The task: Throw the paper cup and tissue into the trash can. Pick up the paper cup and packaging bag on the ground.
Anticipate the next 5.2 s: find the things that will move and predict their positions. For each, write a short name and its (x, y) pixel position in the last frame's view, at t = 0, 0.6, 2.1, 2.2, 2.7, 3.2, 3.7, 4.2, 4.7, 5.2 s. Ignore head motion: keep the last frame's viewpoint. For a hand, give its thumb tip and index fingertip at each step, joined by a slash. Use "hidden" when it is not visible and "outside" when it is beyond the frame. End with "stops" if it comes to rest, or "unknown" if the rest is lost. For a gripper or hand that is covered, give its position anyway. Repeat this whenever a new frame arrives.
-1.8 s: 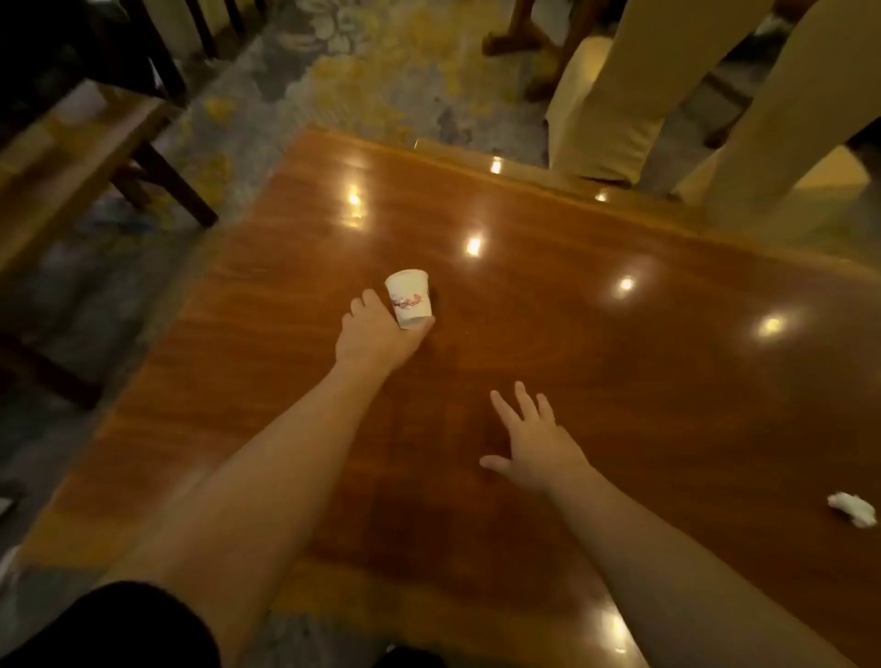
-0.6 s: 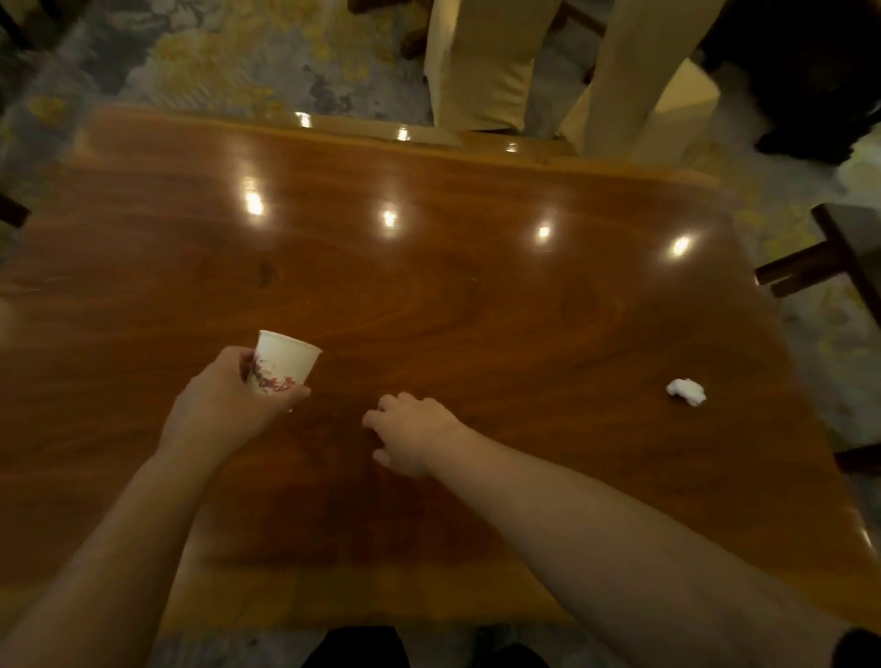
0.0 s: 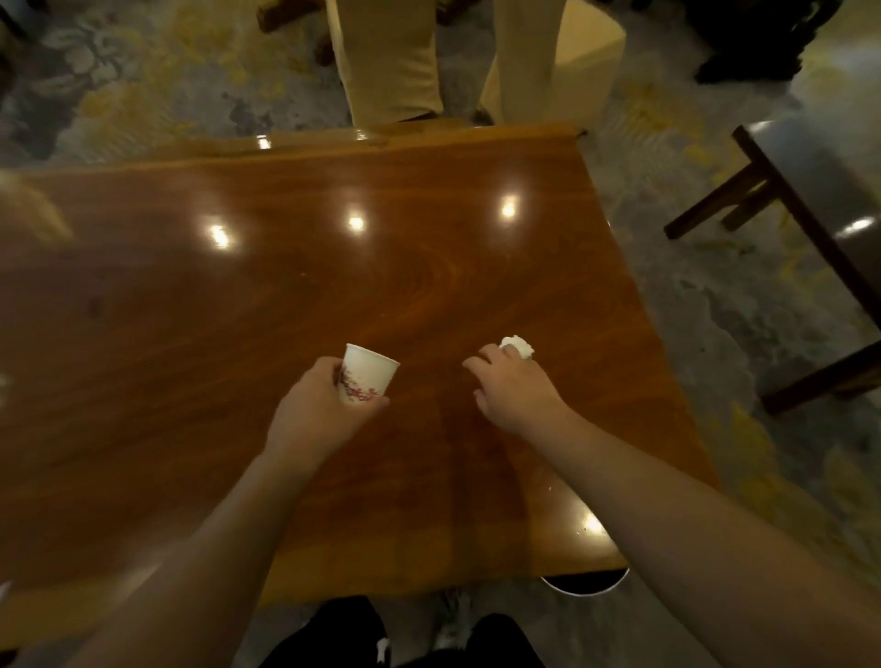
white paper cup with red print: (366, 375) (362, 417) (584, 621) (590, 601) (590, 553) (575, 598) hidden hidden hidden hidden
crumpled white tissue: (518, 346) (482, 385) (652, 646) (653, 628) (610, 565) hidden hidden hidden hidden hidden
left hand: (387, 402)/(348, 363) (387, 438)/(342, 406) (595, 621)/(566, 608) (601, 599)/(573, 593) (598, 547)/(562, 546) (537, 594)/(531, 601) outside outside outside outside
right hand: (478, 389)/(467, 356) (496, 384)/(473, 366) (645, 641)/(652, 640) (645, 621)/(652, 618) (630, 563)/(631, 563) (589, 601)/(589, 598) outside outside outside outside

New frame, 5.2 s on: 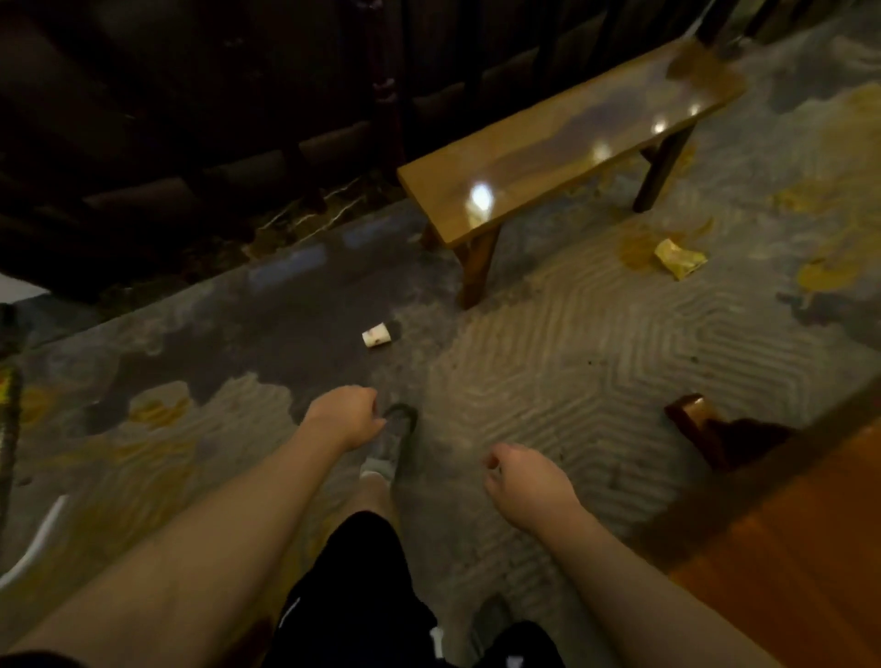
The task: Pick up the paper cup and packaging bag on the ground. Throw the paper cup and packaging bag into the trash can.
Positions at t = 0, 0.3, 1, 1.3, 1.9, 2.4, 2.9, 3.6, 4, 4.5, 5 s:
white paper cup with red print: (376, 336) (376, 336) (385, 338) (417, 330) (609, 199) (681, 175) (680, 197) (681, 186) (808, 107) outside outside
yellow packaging bag: (679, 258) (679, 258) (679, 258) (679, 258) (679, 258) (679, 258) (679, 255) (685, 221) (818, 161) outside outside
left hand: (386, 419)/(373, 417) (384, 321)/(375, 321) (392, 348)/(382, 324) (426, 338)/(417, 322) (625, 207)/(609, 194) (684, 187)/(682, 169) (681, 202)/(690, 191) (681, 192)/(686, 183) (806, 116)/(810, 111) outside outside
right hand: (483, 474)/(487, 469) (455, 366)/(459, 370) (472, 370)/(475, 371) (476, 346)/(480, 348) (646, 232)/(646, 239) (712, 240)/(712, 248) (679, 249)/(694, 269) (703, 221)/(703, 224) (840, 166)/(843, 168) outside outside

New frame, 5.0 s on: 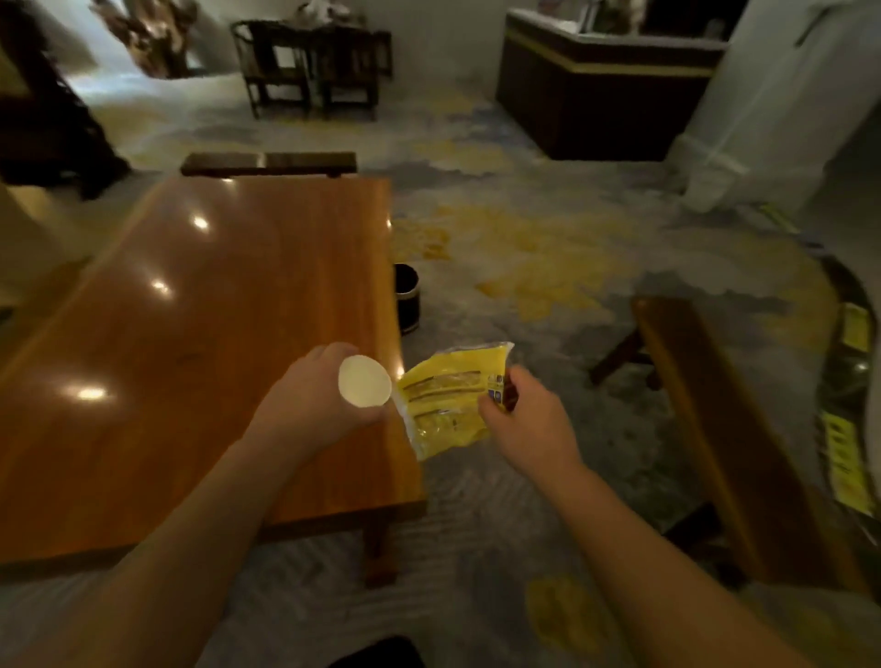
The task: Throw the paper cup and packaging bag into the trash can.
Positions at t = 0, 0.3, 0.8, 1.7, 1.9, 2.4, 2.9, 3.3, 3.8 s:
white paper cup with red print: (362, 383) (484, 316) (523, 263) (472, 202) (447, 198) (420, 225) (408, 255) (403, 265) (409, 260)
yellow packaging bag: (453, 398) (563, 329) (586, 255) (513, 180) (486, 177) (435, 198) (415, 240) (411, 257) (407, 257)
left hand: (395, 417)/(360, 351) (509, 339)/(479, 293) (543, 279)/(515, 253) (485, 205)/(456, 202) (459, 201)/(433, 203) (424, 221)/(407, 240) (407, 251)/(406, 268) (403, 264)/(406, 279) (406, 265)/(404, 269)
right hand: (482, 397)/(496, 402) (590, 328)/(601, 332) (602, 253)/(608, 251) (521, 178)/(519, 175) (493, 174)/(493, 173) (442, 195)/(442, 195) (420, 234)/(419, 238) (412, 251)/(418, 254) (413, 252)/(416, 252)

